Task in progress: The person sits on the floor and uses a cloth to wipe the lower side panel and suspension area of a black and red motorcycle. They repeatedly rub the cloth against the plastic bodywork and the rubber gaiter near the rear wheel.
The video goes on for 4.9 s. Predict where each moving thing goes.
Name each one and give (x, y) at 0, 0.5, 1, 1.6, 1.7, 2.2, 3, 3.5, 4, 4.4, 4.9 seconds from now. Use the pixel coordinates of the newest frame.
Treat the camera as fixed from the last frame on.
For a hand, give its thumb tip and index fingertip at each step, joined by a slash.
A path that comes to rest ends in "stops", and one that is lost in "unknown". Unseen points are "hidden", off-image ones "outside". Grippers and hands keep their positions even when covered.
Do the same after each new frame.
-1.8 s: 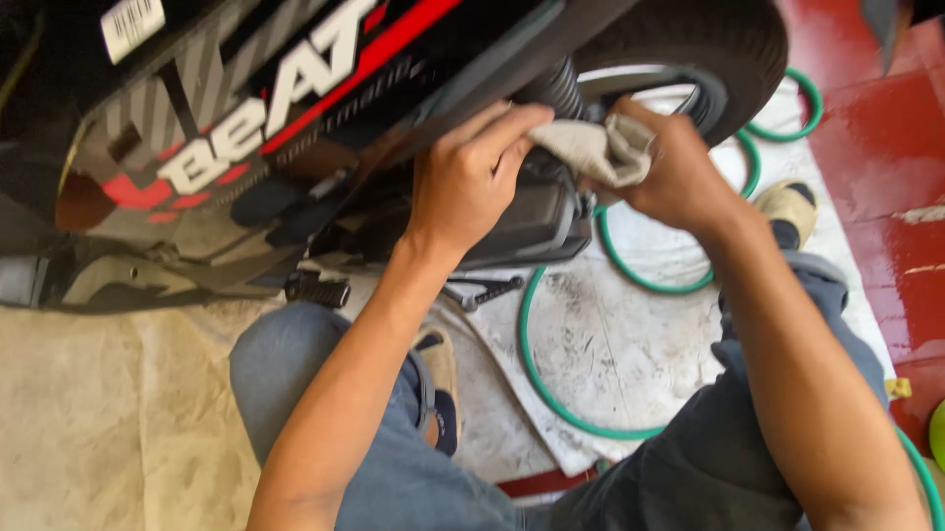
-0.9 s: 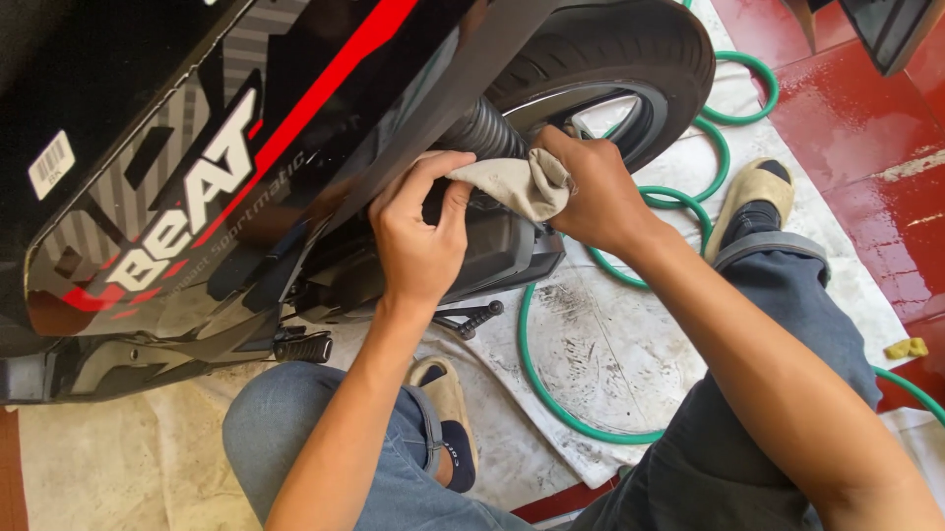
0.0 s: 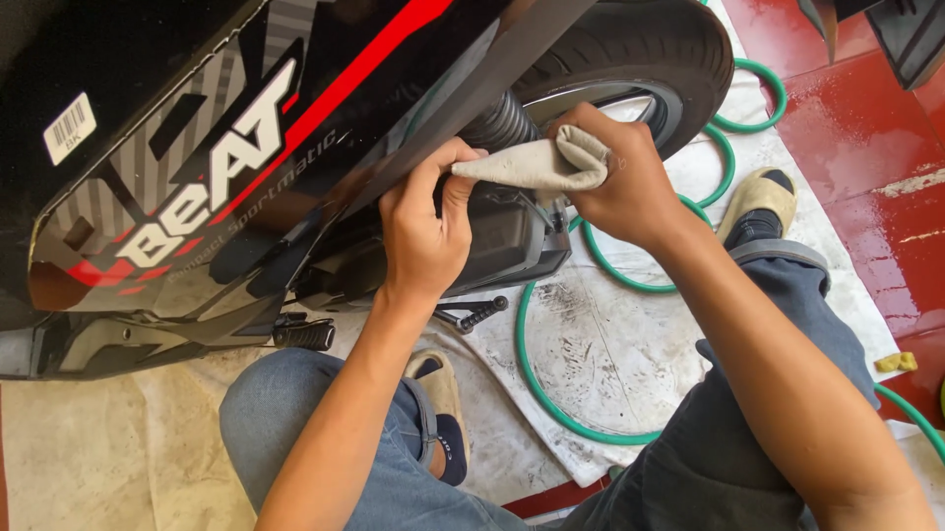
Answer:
beige cleaning cloth: (540, 162) (546, 172) (547, 178) (551, 169) (547, 168) (634, 134) (652, 178) (557, 187) (593, 203) (616, 155) (587, 173)
left hand: (473, 164)/(479, 159) (522, 184)/(503, 148) (531, 204)/(494, 164) (543, 200)/(488, 146) (539, 198)/(484, 145) (525, 186)/(480, 153) (536, 171)/(497, 158) (526, 181)/(489, 163) (519, 177)/(481, 161) (522, 188)/(488, 163) (503, 183)/(492, 154)
right hand: (553, 167)/(549, 142) (551, 171)/(552, 155) (568, 201)/(541, 192) (548, 222)/(547, 212) (550, 218)/(552, 209) (625, 135)/(621, 124) (624, 184)/(627, 178) (558, 206)/(549, 201) (593, 215)/(585, 198) (606, 204)/(604, 186) (611, 170)/(573, 159)

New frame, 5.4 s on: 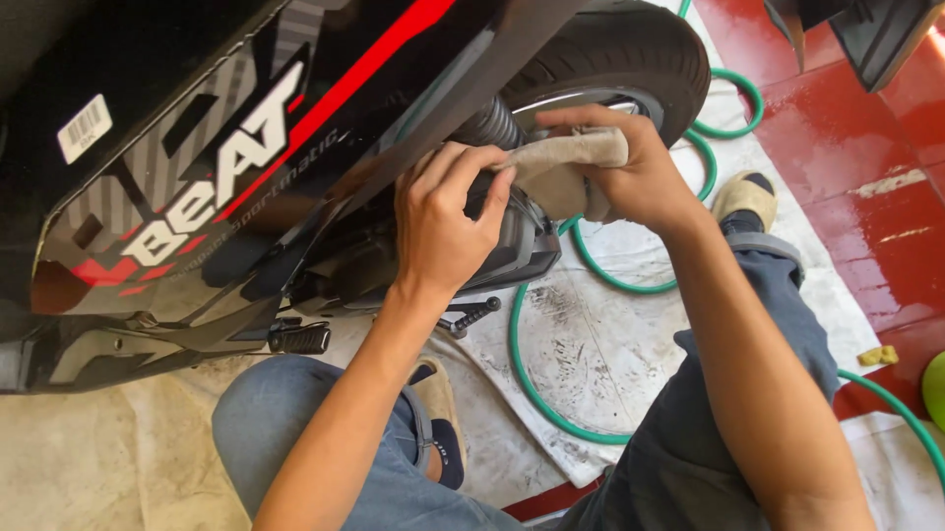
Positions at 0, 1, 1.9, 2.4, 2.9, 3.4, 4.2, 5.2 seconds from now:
beige cleaning cloth: (564, 162) (549, 156) (543, 164) (536, 176) (526, 171) (545, 186) (541, 193) (530, 205)
left hand: (510, 166)/(505, 156) (502, 159)/(500, 142) (482, 148)/(487, 146) (477, 150)/(482, 148) (493, 169)/(476, 150) (503, 176)/(515, 175) (501, 166)/(496, 157) (479, 175)/(496, 170)
right hand: (568, 157)/(538, 120) (540, 175)/(543, 139) (538, 188)/(539, 149) (538, 209)/(532, 174) (541, 170)/(528, 150) (531, 179)/(533, 156) (525, 178)/(544, 152) (542, 195)/(536, 170)

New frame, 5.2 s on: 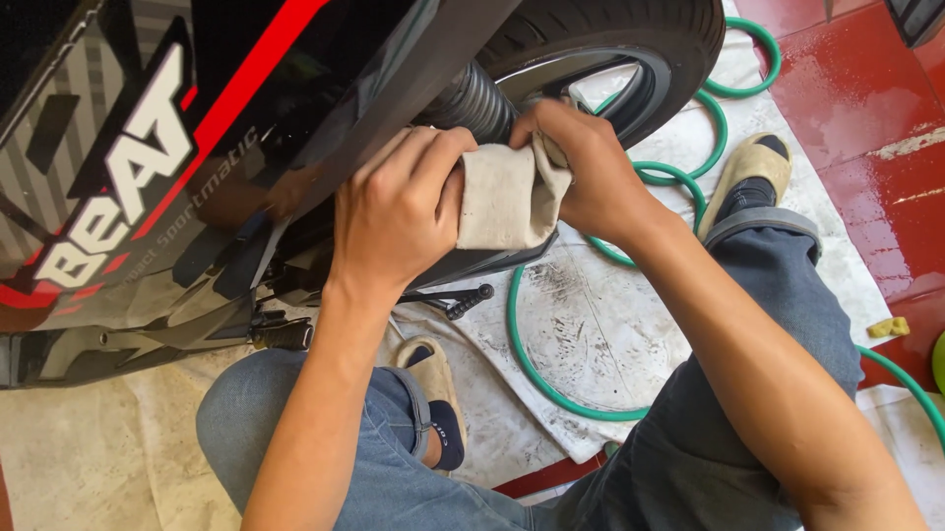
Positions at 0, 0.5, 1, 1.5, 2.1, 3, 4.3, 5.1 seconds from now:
beige cleaning cloth: (511, 192) (521, 197) (521, 173) (505, 162) (509, 171) (643, 156) (553, 160) (532, 149)
left hand: (451, 161)/(470, 155) (487, 184)/(508, 149) (473, 181)/(508, 133) (436, 158)/(453, 126) (464, 174)/(456, 149) (468, 160)/(463, 158) (492, 185)/(466, 145) (483, 152)/(480, 135)
right hand: (526, 179)/(518, 151) (517, 169)/(511, 165) (507, 167)/(503, 148) (525, 179)/(511, 164) (534, 188)/(519, 172) (628, 151)/(626, 143) (574, 184)/(552, 169) (568, 161)/(529, 113)

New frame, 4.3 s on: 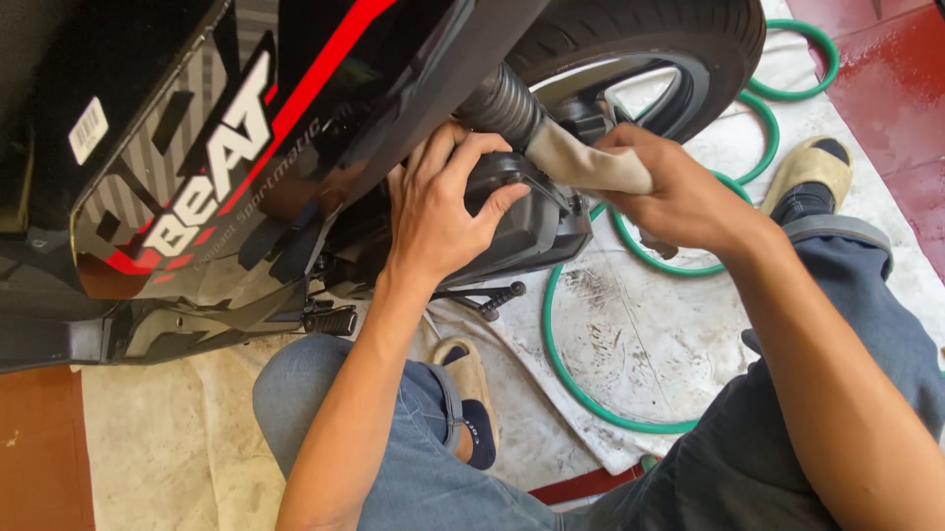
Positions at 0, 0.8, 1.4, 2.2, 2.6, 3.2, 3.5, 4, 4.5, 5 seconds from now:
beige cleaning cloth: (588, 164) (567, 153) (560, 160) (539, 164) (558, 164) (552, 171) (593, 222) (672, 155) (550, 181) (557, 158)
left hand: (529, 186)/(506, 149) (521, 153)/(519, 139) (501, 142)/(519, 136) (487, 143)/(493, 134) (530, 188)/(505, 144) (530, 193)/(498, 155) (532, 190)/(500, 160) (531, 188)/(507, 156) (529, 197)/(501, 163) (513, 170)/(484, 131)
right hand: (608, 187)/(587, 172) (602, 165)/(566, 120) (576, 165)/(580, 150) (557, 178)/(544, 143) (574, 182)/(552, 155) (565, 200)/(540, 176) (612, 243)/(607, 237) (654, 166)/(668, 150) (558, 195)/(523, 152) (555, 170)/(531, 154)

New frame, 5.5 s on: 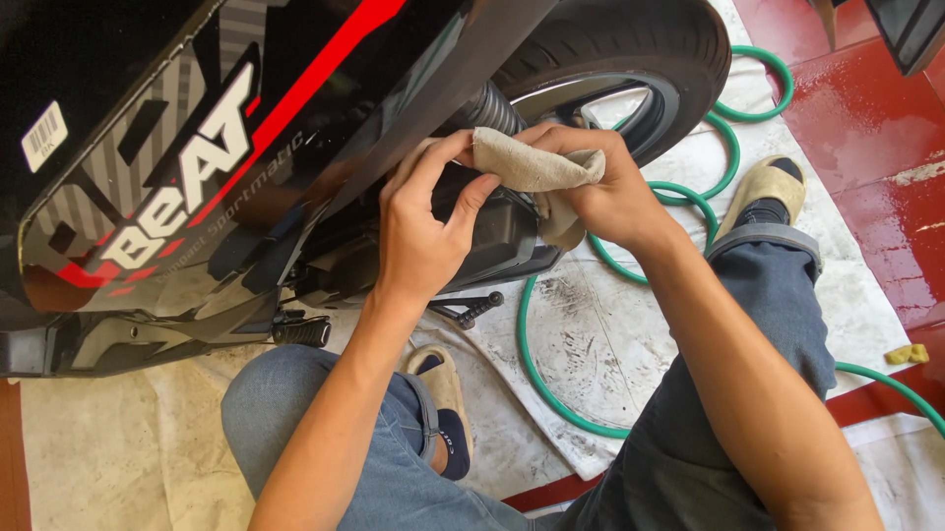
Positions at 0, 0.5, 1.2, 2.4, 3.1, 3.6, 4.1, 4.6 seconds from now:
beige cleaning cloth: (539, 168) (539, 172) (529, 177) (542, 175) (521, 184) (519, 184) (526, 183) (543, 184)
left hand: (492, 171)/(478, 138) (485, 175)/(478, 162) (460, 176)/(496, 159) (476, 177)/(481, 167) (487, 202)/(490, 156) (491, 197)/(483, 156) (484, 188)/(486, 161) (516, 214)/(506, 166)
right hand: (532, 175)/(514, 179) (549, 171)/(530, 143) (569, 172)/(536, 150) (538, 179)/(525, 152) (534, 201)/(524, 174) (527, 197)/(505, 177) (541, 196)/(518, 189) (531, 197)/(514, 181)

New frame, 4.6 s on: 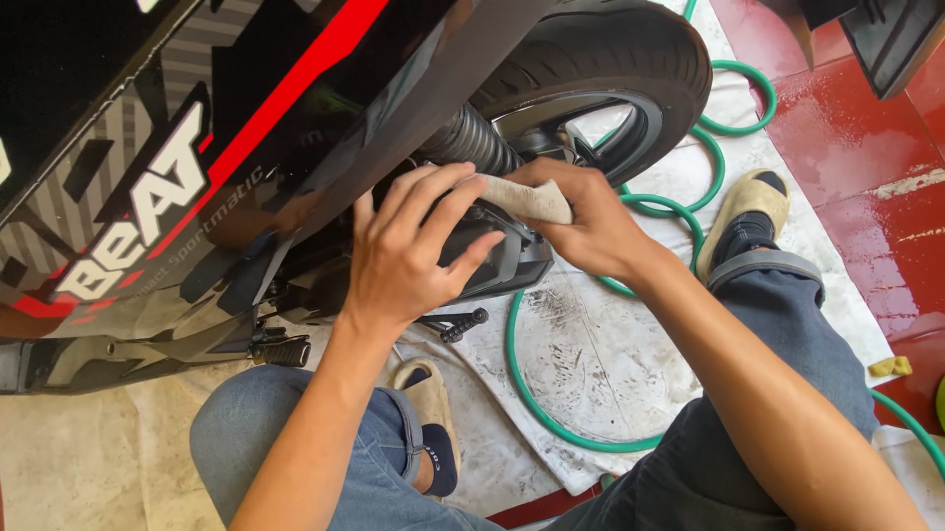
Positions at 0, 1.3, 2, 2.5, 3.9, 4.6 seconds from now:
beige cleaning cloth: (526, 198) (529, 172) (512, 199) (510, 196) (610, 191) (542, 222)
left hand: (497, 229)/(486, 181) (502, 214)/(449, 177) (484, 219)/(447, 180) (482, 223)/(438, 178) (499, 211)/(471, 175) (474, 213)/(452, 180)
right hand: (515, 211)/(497, 195) (538, 179)/(527, 157) (508, 212)/(496, 198) (514, 213)/(503, 203) (587, 191)/(590, 170) (519, 246)/(534, 251)

